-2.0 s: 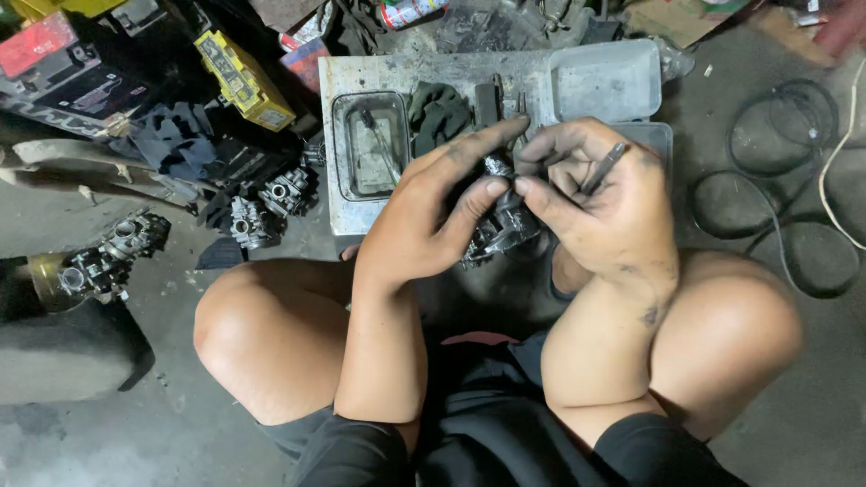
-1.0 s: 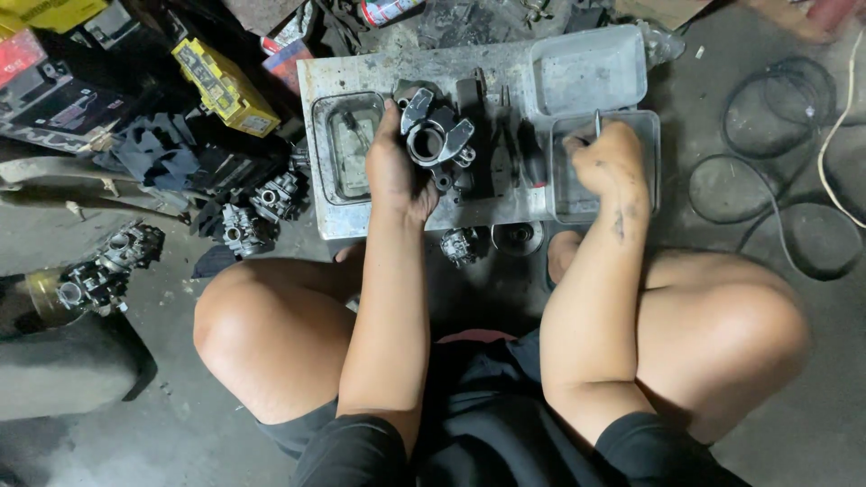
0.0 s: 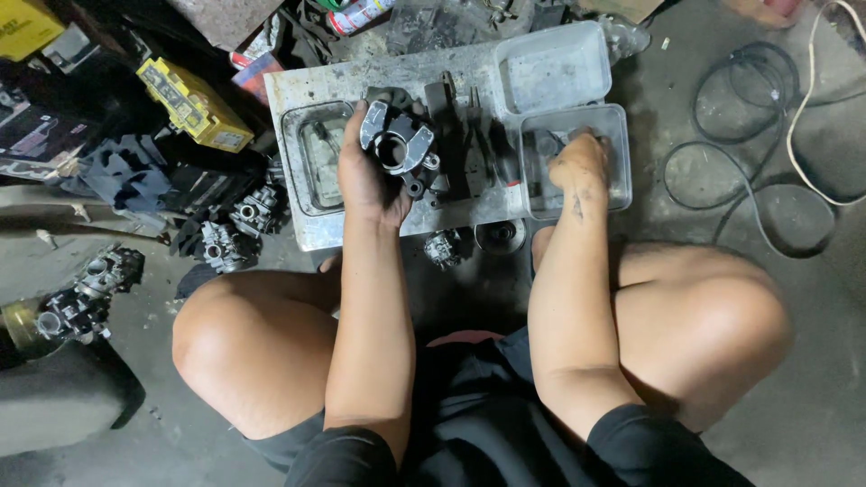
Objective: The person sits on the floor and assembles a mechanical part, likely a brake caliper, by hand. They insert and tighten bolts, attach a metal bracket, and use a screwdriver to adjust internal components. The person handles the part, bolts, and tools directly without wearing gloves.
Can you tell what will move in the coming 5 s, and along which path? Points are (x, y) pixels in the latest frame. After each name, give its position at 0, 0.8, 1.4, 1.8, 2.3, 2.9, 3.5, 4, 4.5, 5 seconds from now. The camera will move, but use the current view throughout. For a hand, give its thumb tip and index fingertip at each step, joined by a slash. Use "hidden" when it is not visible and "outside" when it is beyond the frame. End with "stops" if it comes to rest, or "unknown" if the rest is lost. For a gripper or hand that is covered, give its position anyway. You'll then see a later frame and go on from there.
black brake caliper body: (398, 143) (372, 134) (362, 129) (368, 133) (365, 132) (347, 132) (340, 135) (369, 132) (377, 137) (390, 140)
metal caliper bracket with pins: hidden hidden hidden hidden (532, 124) (445, 176) (497, 116) (483, 90) (528, 137) (495, 141)
dark brake pad: hidden hidden (595, 102) (584, 119) (571, 139) (558, 160) hidden hidden hidden hidden
left hand: (356, 100)/(394, 97) (306, 110)/(333, 99) (303, 119)/(332, 95) (299, 117)/(323, 112) (301, 115)/(323, 114) (263, 134)/(297, 111) (266, 132)/(293, 117) (305, 126)/(326, 118) (308, 126)/(338, 106) (307, 129)/(348, 94)
right hand: (525, 147)/(591, 137) (574, 139)/(581, 136) (642, 70)/(613, 91) (562, 138)/(570, 146) (520, 119)/(530, 119) (458, 179)/(459, 181) (521, 72)/(509, 97) (519, 88)/(534, 25) (595, 103)/(585, 82) (514, 109)/(490, 74)

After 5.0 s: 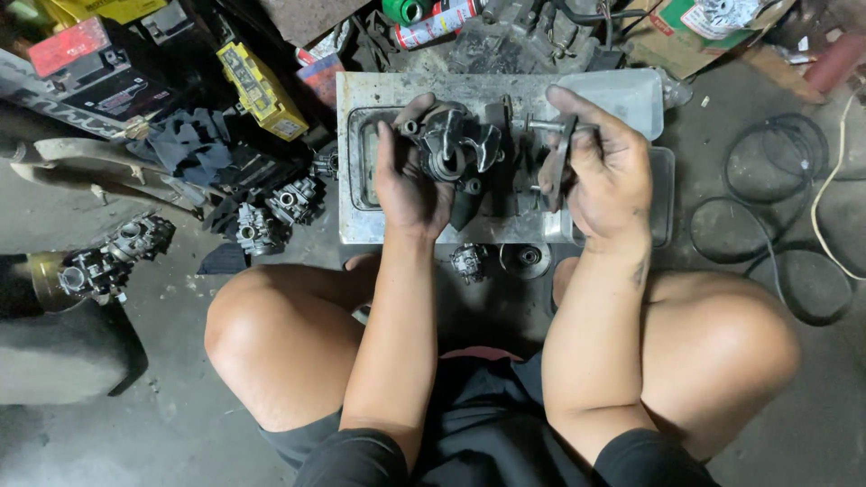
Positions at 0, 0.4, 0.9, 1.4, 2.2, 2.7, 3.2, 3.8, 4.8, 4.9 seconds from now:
black brake caliper body: (455, 146) (477, 152) (481, 158) (488, 158) (486, 158) (494, 162) (492, 159) (465, 130) (459, 131) (457, 131)
metal caliper bracket with pins: (559, 160) (516, 155) (512, 147) (519, 147) (518, 151) (528, 155) (502, 151) (450, 140) (440, 140) (437, 139)
left hand: (381, 123)/(425, 98) (424, 125)/(461, 107) (457, 134)/(489, 115) (460, 136)/(491, 116) (458, 138)/(493, 121) (472, 137)/(504, 130) (463, 133)/(486, 127) (390, 119)/(423, 102) (400, 118)/(424, 106) (407, 121)/(418, 108)
right hand: (585, 133)/(563, 100) (527, 127)/(526, 116) (523, 120)/(525, 110) (529, 117)/(531, 112) (533, 123)/(529, 124) (540, 124)/(545, 134) (514, 126)/(517, 115) (498, 175)/(513, 142) (502, 148)/(505, 139) (498, 148)/(502, 139)

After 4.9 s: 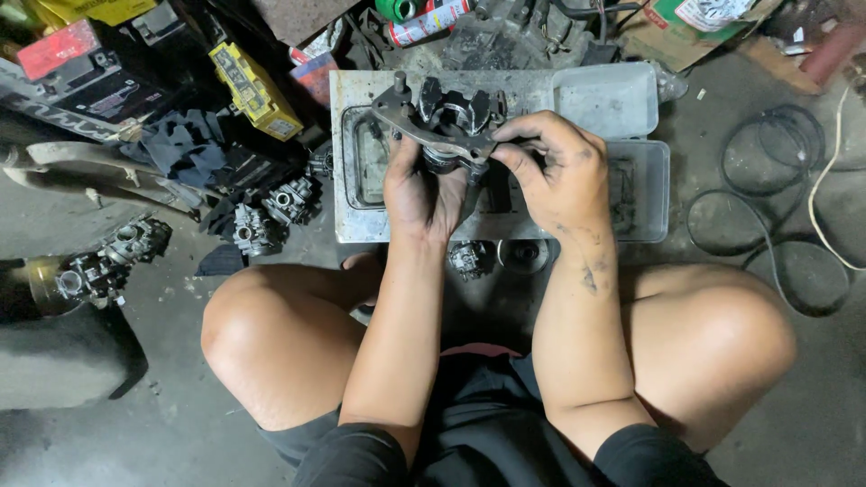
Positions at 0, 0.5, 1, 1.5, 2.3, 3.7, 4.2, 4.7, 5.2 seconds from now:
black brake caliper body: (452, 129) (450, 129) (441, 127) (441, 126) (446, 132) (478, 114) (472, 126) (503, 138) (499, 155)
metal caliper bracket with pins: (432, 137) (429, 128) (418, 137) (418, 140) (424, 165) (470, 157) (464, 167) (495, 177) (506, 165)
left hand: (401, 119)/(412, 105) (414, 118)/(405, 104) (405, 117)/(396, 105) (407, 125)/(390, 106) (366, 144)/(398, 110) (401, 117)/(424, 84) (400, 121)/(424, 94) (418, 134)/(472, 107) (449, 137)/(475, 114)
right hand: (492, 144)/(497, 135) (494, 138)/(497, 139) (482, 144)/(485, 151) (475, 165)/(486, 152) (492, 158)/(484, 160) (535, 111)/(525, 74) (524, 124)/(516, 91) (559, 107)/(514, 123) (573, 106)/(505, 151)

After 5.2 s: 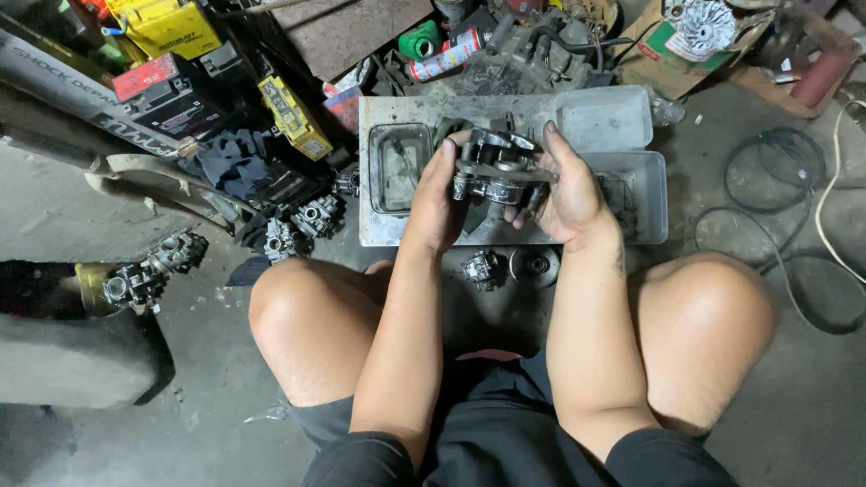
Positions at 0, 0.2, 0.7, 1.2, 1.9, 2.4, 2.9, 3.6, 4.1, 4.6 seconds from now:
black brake caliper body: (495, 165) (499, 158) (497, 145) (488, 147) (473, 153) (480, 155) (467, 161) (472, 161) (465, 157) (455, 158)
metal caliper bracket with pins: (502, 173) (502, 174) (487, 178) (486, 182) (474, 184) (482, 186) (469, 193) (473, 192) (467, 187) (456, 190)
dark brake pad: (600, 195) (600, 195) (600, 195) (600, 195) (600, 195) (600, 195) (600, 195) (604, 193) (582, 142) (482, 144)
left hand: (451, 147)/(474, 131) (453, 139)/(481, 126) (456, 135)/(476, 116) (450, 142)/(455, 125) (431, 134)/(463, 136) (435, 135)/(451, 137) (428, 135)/(457, 137) (438, 131)/(457, 142) (405, 131)/(443, 131) (391, 143)/(424, 141)
right hand: (557, 123)/(502, 164) (553, 125)/(511, 158) (525, 141)/(519, 128) (535, 150)/(526, 121) (503, 185)/(506, 133) (569, 149)/(565, 123) (591, 187)/(609, 179) (586, 217)/(599, 206) (589, 143)/(600, 140) (504, 180)/(509, 152)

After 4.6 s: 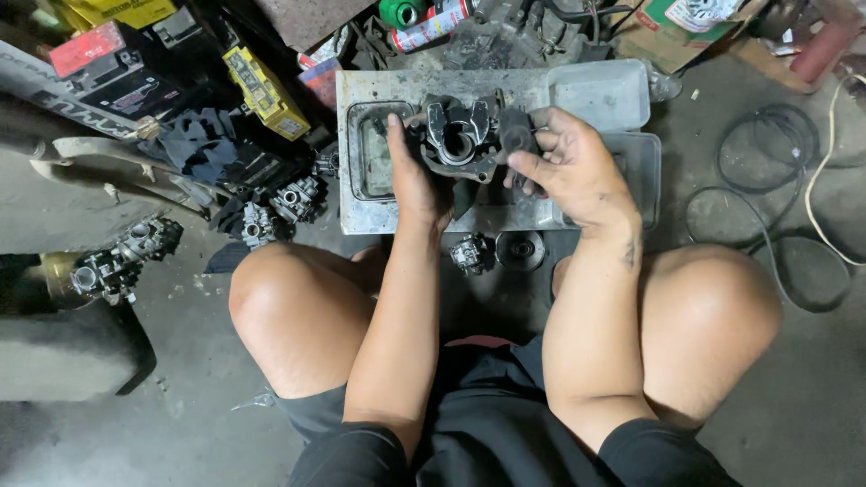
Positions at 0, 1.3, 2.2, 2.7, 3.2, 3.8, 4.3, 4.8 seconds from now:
black brake caliper body: (457, 133) (452, 131) (462, 128) (471, 134) (472, 135) (481, 132) (485, 129) (493, 128)
metal caliper bracket with pins: (457, 168) (437, 162) (432, 147) (458, 172) (462, 173) (469, 168) (472, 166) (456, 156)
dark brake pad: (516, 138) (476, 169) (472, 165) (474, 131) (476, 131) (487, 124) (490, 121) (497, 118)
left hand: (387, 116)/(423, 113) (377, 124)/(413, 114) (392, 119)/(424, 111) (394, 123)/(436, 111) (396, 125)/(434, 111) (455, 160)/(441, 106) (455, 145)/(445, 110) (478, 152)/(447, 101)
right hand: (511, 159)/(517, 128) (510, 178)/(509, 158) (488, 187)/(498, 149) (497, 162)/(520, 126) (510, 142)/(520, 127) (525, 132)/(529, 124) (533, 133)/(537, 123) (537, 128)/(538, 120)

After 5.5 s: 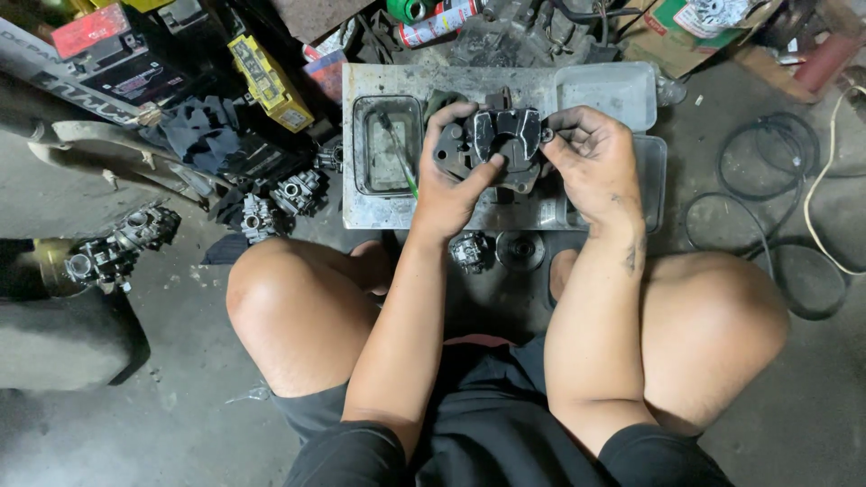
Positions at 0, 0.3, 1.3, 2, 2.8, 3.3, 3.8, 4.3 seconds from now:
metal caliper bracket with pins: (464, 165) (464, 166) (458, 163) (456, 158) stops
left hand: (495, 158)/(465, 106) (507, 167)/(469, 109) (495, 153)/(462, 108) (487, 150)/(455, 108) (491, 153)/(457, 107) (490, 154)/(459, 108) (484, 158)/(441, 97) (490, 159)/(462, 111)
right hand: (548, 133)/(548, 126) (548, 131)/(550, 127) (541, 133)/(543, 127) (534, 140)/(533, 121) (534, 140)/(533, 129) (535, 145)/(538, 136) (531, 149)/(532, 135) (531, 154)/(536, 139)

